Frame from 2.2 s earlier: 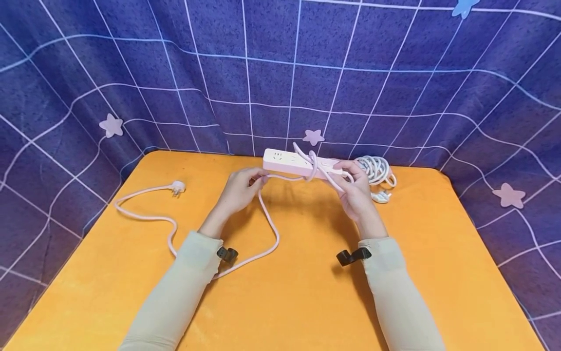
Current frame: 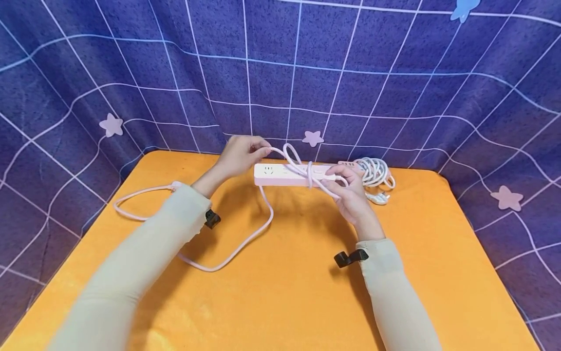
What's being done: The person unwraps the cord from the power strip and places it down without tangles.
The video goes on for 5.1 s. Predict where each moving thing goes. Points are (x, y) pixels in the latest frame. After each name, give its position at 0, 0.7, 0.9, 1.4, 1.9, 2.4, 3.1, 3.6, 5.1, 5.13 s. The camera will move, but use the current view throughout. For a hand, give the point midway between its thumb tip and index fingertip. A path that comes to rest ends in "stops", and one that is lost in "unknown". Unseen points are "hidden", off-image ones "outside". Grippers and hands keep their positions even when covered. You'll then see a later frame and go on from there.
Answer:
light pink power strip with pink cord: (297, 175) (298, 174) (299, 173) (302, 168) (306, 164) (311, 162) (311, 159) (313, 158) (306, 162) (306, 162)
left hand: (265, 150) (267, 121) (265, 113) (255, 109) (251, 109) (244, 125) (227, 166) (219, 197) (207, 193) (208, 192)
right hand: (320, 179) (319, 179) (320, 177) (323, 174) (324, 172) (329, 169) (329, 168) (332, 167) (326, 169) (326, 169)

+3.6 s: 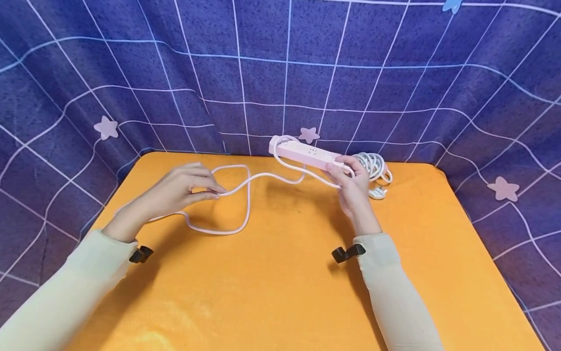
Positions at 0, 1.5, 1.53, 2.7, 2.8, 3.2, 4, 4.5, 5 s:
light pink power strip with pink cord: (308, 155) (301, 159) (301, 160) (300, 160) (300, 160) (300, 160) (298, 161) stops
left hand: (214, 197) (203, 192) (204, 192) (261, 186) (264, 187) (268, 188) (266, 187) (260, 176) (245, 158)

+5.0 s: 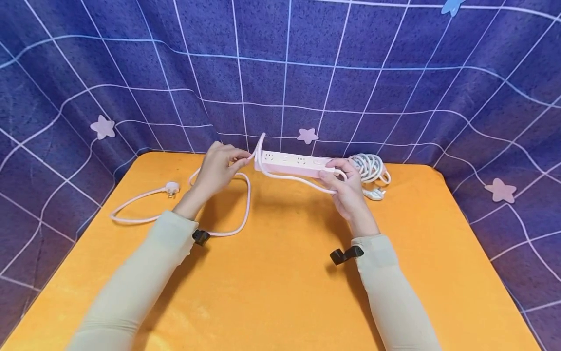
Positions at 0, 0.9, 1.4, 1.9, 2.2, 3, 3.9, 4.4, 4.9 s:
light pink power strip with pink cord: (295, 164) (293, 167) (291, 168) (289, 168) (284, 168) (270, 161) (249, 170) (251, 173) (238, 172)
left hand: (244, 159) (207, 159) (191, 175) (184, 205) (182, 221) (181, 242) (170, 250) (167, 252) (153, 254)
right hand: (318, 170) (315, 173) (312, 174) (309, 174) (303, 172) (284, 163) (260, 169) (266, 176) (257, 176)

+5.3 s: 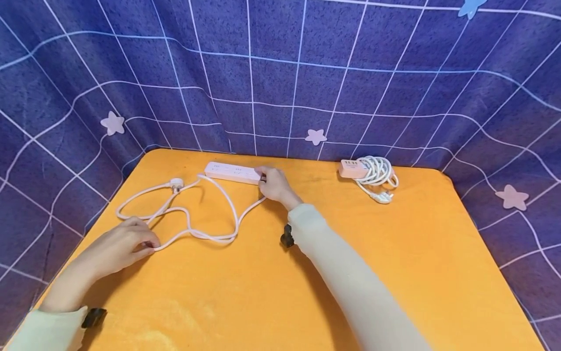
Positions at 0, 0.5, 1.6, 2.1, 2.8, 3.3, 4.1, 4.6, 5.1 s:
light pink power strip with pink cord: (234, 174) (225, 173) (217, 174) stops
left hand: (151, 250) (147, 249) (174, 222) (220, 201) (270, 191) (290, 187) (303, 190) (310, 192) (315, 196)
right hand: (253, 174) (247, 174) (308, 154) (373, 148) (396, 160) (392, 170) (380, 175) (378, 176) (376, 178)

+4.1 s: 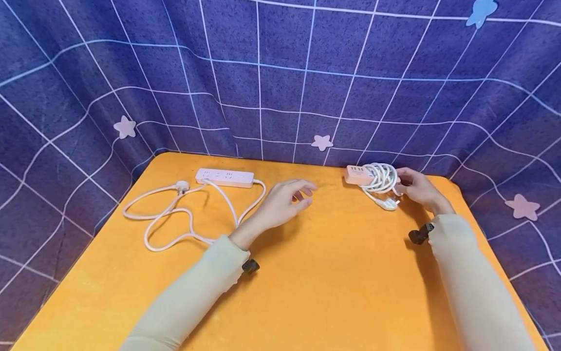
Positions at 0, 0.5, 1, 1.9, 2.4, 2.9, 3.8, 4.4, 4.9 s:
peach power strip with white cord: (375, 177) (373, 178) (372, 178) (373, 180) (374, 180) (374, 180) (374, 167) (354, 160) (347, 163)
left hand: (309, 194) (316, 197) (321, 201) (356, 204) (371, 204) (360, 203) (345, 201) (316, 187) (309, 187)
right hand: (386, 181) (385, 182) (383, 184) (383, 186) (384, 186) (383, 186) (389, 174) (371, 170) (364, 173)

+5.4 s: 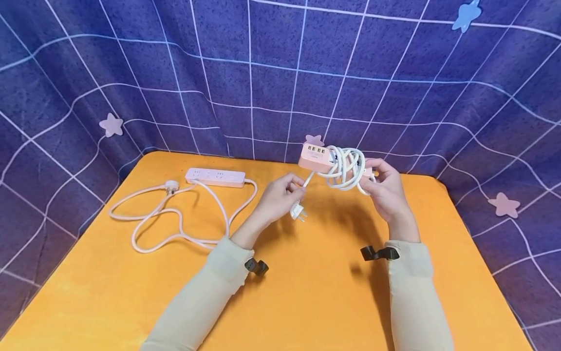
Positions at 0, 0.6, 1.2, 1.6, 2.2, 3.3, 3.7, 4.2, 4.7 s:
peach power strip with white cord: (337, 165) (331, 170) (333, 169) (336, 168) (339, 166) (350, 162) stops
left hand: (299, 188) (291, 180) (289, 166) (286, 159) (291, 159) (295, 181) (290, 192) (281, 196) (271, 202)
right hand: (355, 176) (349, 178) (352, 177) (353, 174) (357, 172) (366, 170) stops

